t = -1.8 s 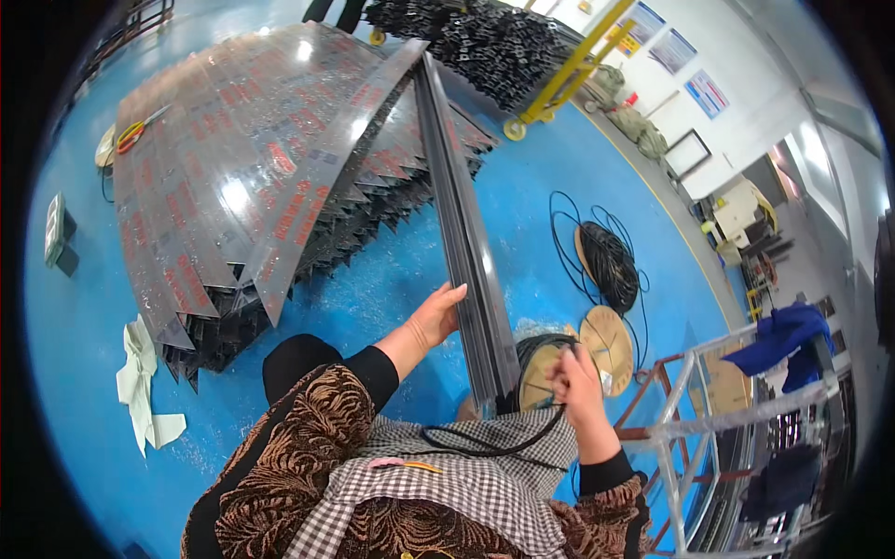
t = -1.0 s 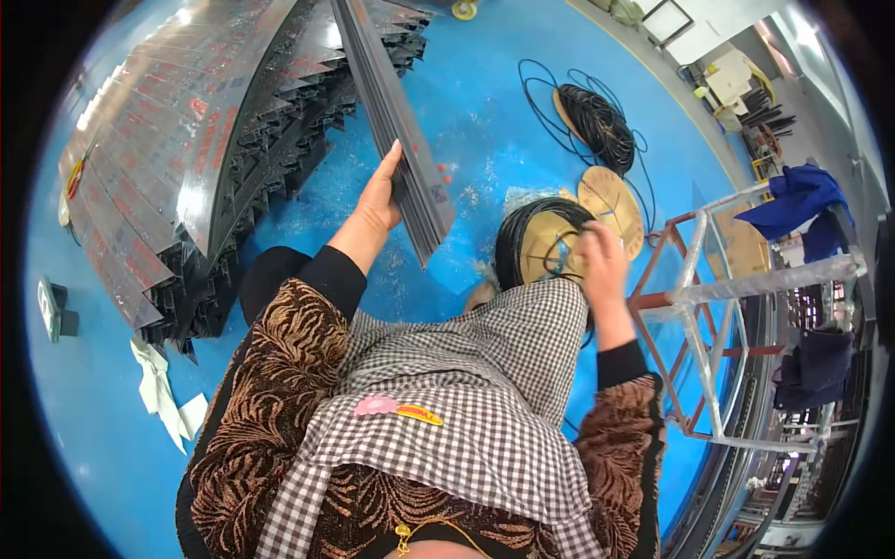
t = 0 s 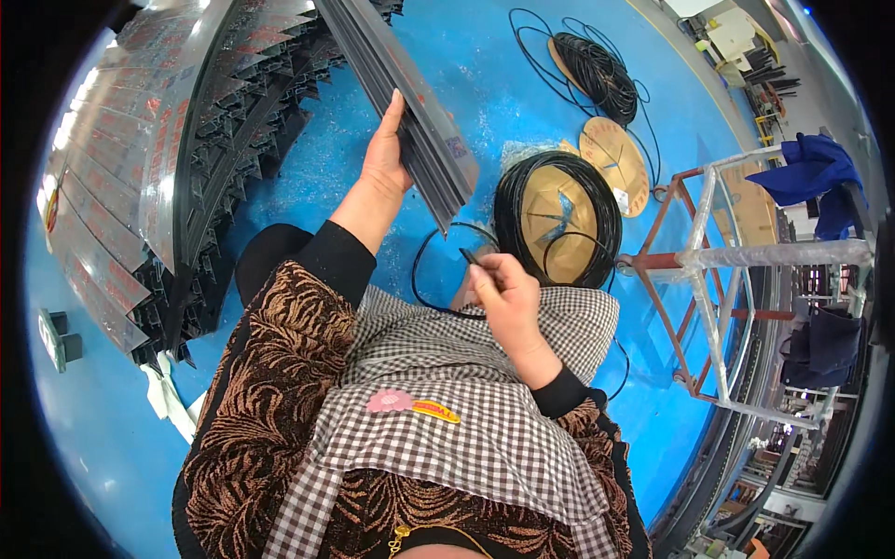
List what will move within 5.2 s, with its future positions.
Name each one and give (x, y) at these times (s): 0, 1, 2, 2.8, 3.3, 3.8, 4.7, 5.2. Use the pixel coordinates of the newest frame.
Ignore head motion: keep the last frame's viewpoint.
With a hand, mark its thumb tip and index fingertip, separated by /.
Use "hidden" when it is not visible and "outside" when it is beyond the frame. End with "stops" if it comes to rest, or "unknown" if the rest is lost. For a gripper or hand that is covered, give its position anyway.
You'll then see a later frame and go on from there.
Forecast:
long dark grey metal profile: (393, 87) (398, 85) (368, 51) (366, 39) (369, 42) (358, 34) (366, 43) (366, 43)
black rubber seal strip: (478, 268) (457, 244) (470, 272) (470, 278) (480, 290) (471, 254) (466, 247) (481, 275)
left hand: (392, 94)/(425, 101) (399, 97)/(426, 102) (435, 112)/(423, 115) (441, 119)/(434, 126) stops
right hand: (473, 275)/(476, 272) (455, 254)/(462, 251) (473, 243)/(461, 261) (476, 250)/(463, 268) (484, 262)/(473, 276) (478, 247)/(466, 256) (473, 243)/(460, 260) (479, 254)/(466, 269)

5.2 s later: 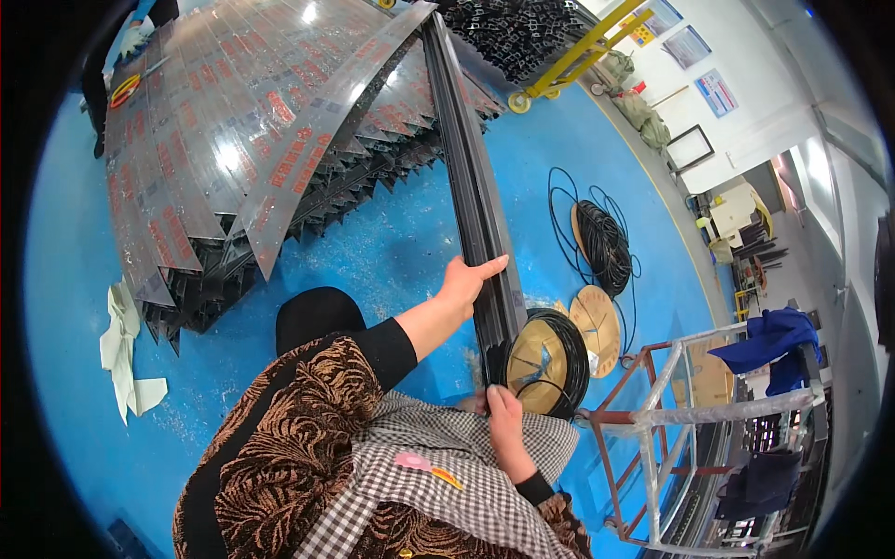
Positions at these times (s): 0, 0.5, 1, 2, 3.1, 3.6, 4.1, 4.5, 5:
long dark grey metal profile: (470, 177) (471, 179) (473, 177) (478, 206) (472, 177) stops
black rubber seal strip: (488, 389) (488, 378) (490, 366) (491, 384) (493, 370) (494, 380) (493, 369) (493, 363) (491, 361)
right hand: (492, 372)/(477, 381) (491, 374)/(478, 383) (491, 370)/(478, 377) (488, 377)/(476, 381) (491, 370)/(477, 379) (490, 377)/(475, 386) (489, 370)/(476, 378) (487, 369)/(474, 377) (490, 359)/(477, 361)

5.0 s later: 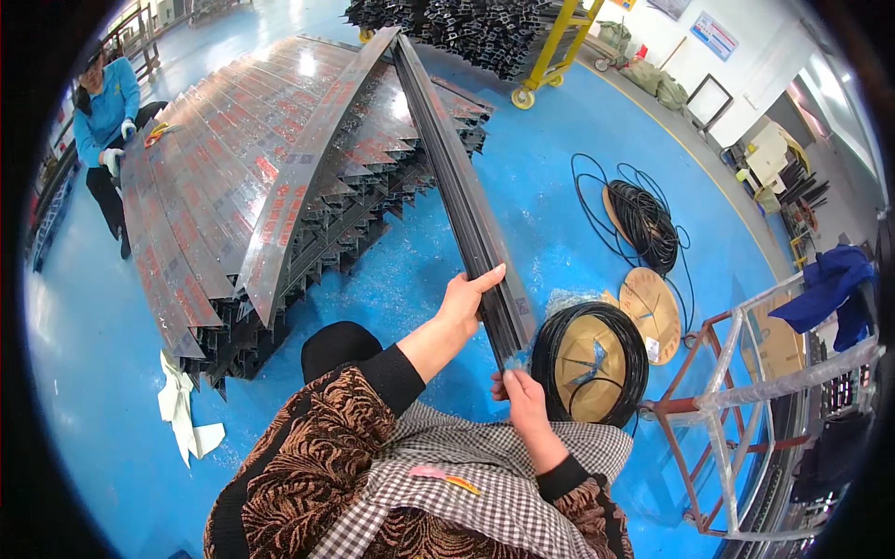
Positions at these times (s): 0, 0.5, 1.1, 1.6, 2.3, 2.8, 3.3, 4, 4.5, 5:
long dark grey metal profile: (459, 189) (449, 183) (454, 182) (453, 181) (456, 188) (466, 220) (454, 190) (453, 178) (449, 182) (440, 182)
grey metal profile with red-printed film: (305, 151) (305, 151) (324, 123) (317, 129) (320, 117) (308, 143) stops
black rubber seal strip: (503, 377) (501, 399) (501, 399) (501, 399) (501, 399) (501, 399) (489, 381) (499, 385) (486, 385) (460, 396)
left hand: (501, 270)/(496, 274) (479, 269)/(468, 271) (299, 181)/(283, 174) (296, 182)/(268, 181) (306, 167)/(272, 176) (441, 235)/(464, 258) (469, 248)/(485, 258) (470, 257)/(485, 260) (455, 265)/(467, 265) (433, 270)/(444, 271)
right hand: (512, 373)/(500, 376) (496, 320)/(493, 290) (492, 326)/(488, 297) (489, 329)/(487, 294) (480, 326)/(481, 294) (517, 319)/(506, 307) (495, 379)/(483, 394) (505, 381)/(494, 377) (490, 391)/(481, 382) (465, 402)/(456, 393)

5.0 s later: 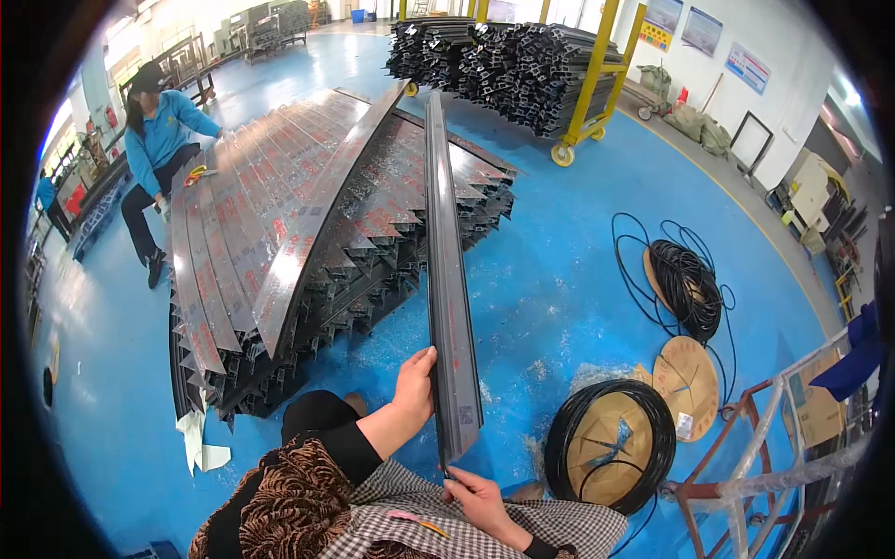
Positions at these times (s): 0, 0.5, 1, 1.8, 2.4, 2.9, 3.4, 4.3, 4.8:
long dark grey metal profile: (446, 259) (426, 274) (396, 247) (428, 268) (484, 300) (490, 293) (484, 288) (482, 272) (482, 272)
black rubber seal strip: (447, 475) (508, 477) (508, 477) (508, 477) (508, 477) (508, 477) (508, 477) (508, 477) (509, 493)
scissors with red and yellow handles: hidden hidden (503, 527) (500, 535) (496, 548) (488, 523) (475, 510) (475, 508) (485, 516)
left hand: (433, 350)/(446, 351) (424, 353)/(438, 352) (371, 351)/(400, 342) (432, 337)/(446, 338) (488, 395)/(501, 396) (499, 397)/(508, 394) (497, 393)/(507, 390) (496, 441)/(513, 434) (515, 489)/(521, 490)
right hand: (447, 483)/(442, 473) (619, 530)/(620, 522) (475, 557)/(487, 557) outside/(519, 556) outside/(483, 548) (471, 536)/(467, 519) (461, 515)/(464, 505) (471, 509)/(462, 504) (478, 520)/(472, 513)

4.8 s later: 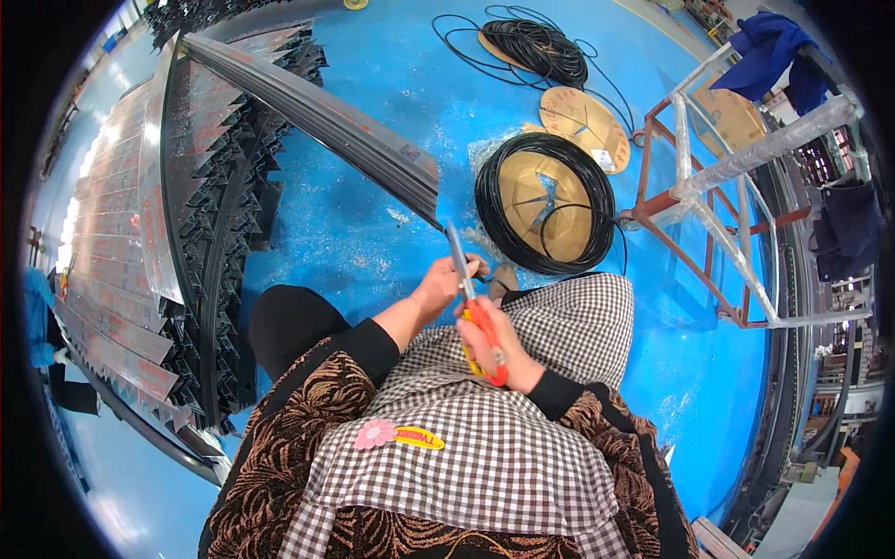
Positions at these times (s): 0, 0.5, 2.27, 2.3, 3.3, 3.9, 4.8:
grey metal profile with red-printed film: (154, 168) (154, 168) (154, 168) (154, 168) (151, 165) (168, 145) (164, 173)
grey metal profile with grooved side: hidden hidden hidden hidden hidden (134, 169) (130, 219)
black rubber seal strip: (473, 266) (392, 264) (269, 287) (269, 287) (320, 291) (179, 236) (178, 263)
scissors with red and yellow handles: (471, 307) (462, 251) (368, 279) (369, 276) (383, 266) stops
left hand: (479, 267)/(485, 267) (415, 273)/(428, 276) (298, 283)/(310, 282) (298, 281)/(310, 281) (183, 241)/(165, 241) (163, 242)/(155, 238) (156, 308)/(148, 313)
right hand: (467, 314)/(457, 314) (443, 288)/(438, 246) (375, 280)/(382, 267) (378, 278)/(385, 266) (353, 296)/(345, 302) (187, 245)/(214, 223) (187, 281)/(202, 254)

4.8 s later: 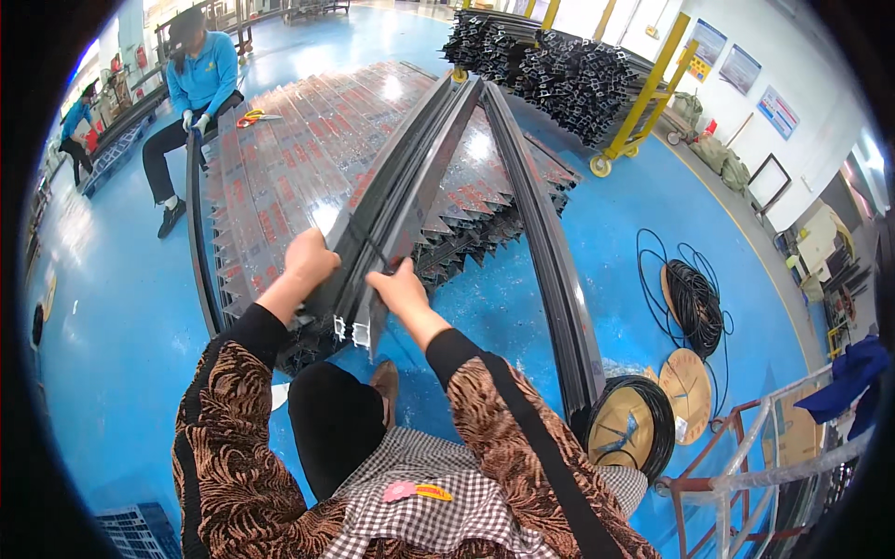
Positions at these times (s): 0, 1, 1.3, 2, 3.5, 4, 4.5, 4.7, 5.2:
grey metal profile with red-printed film: (427, 189) (461, 255) (468, 261) (476, 272) (476, 272) (476, 272) (471, 241) stops
grey metal profile with grooved side: (382, 189) (339, 195) (339, 195) (339, 195) (354, 211) (354, 185) (346, 178) (346, 178) (358, 190)
black rubber seal strip: (385, 261) (507, 347) (544, 403) (516, 415) (532, 409) (538, 412) (535, 359) (536, 378) (535, 427)
left hand: (325, 257)/(313, 250) (460, 292)/(459, 298) (460, 262)/(440, 257) (516, 417)/(514, 413) (320, 232)/(314, 237) (319, 209)/(313, 210) (490, 241)/(459, 231) (414, 220)/(390, 212) (336, 239)/(323, 236)
right hand: (374, 278)/(396, 271) (493, 361)/(486, 348) (522, 404)/(516, 394) (512, 431)/(502, 416) (534, 416)/(522, 418) (542, 423)/(529, 425) (519, 363)/(512, 365) (523, 381)/(516, 382) (523, 433)/(516, 432)

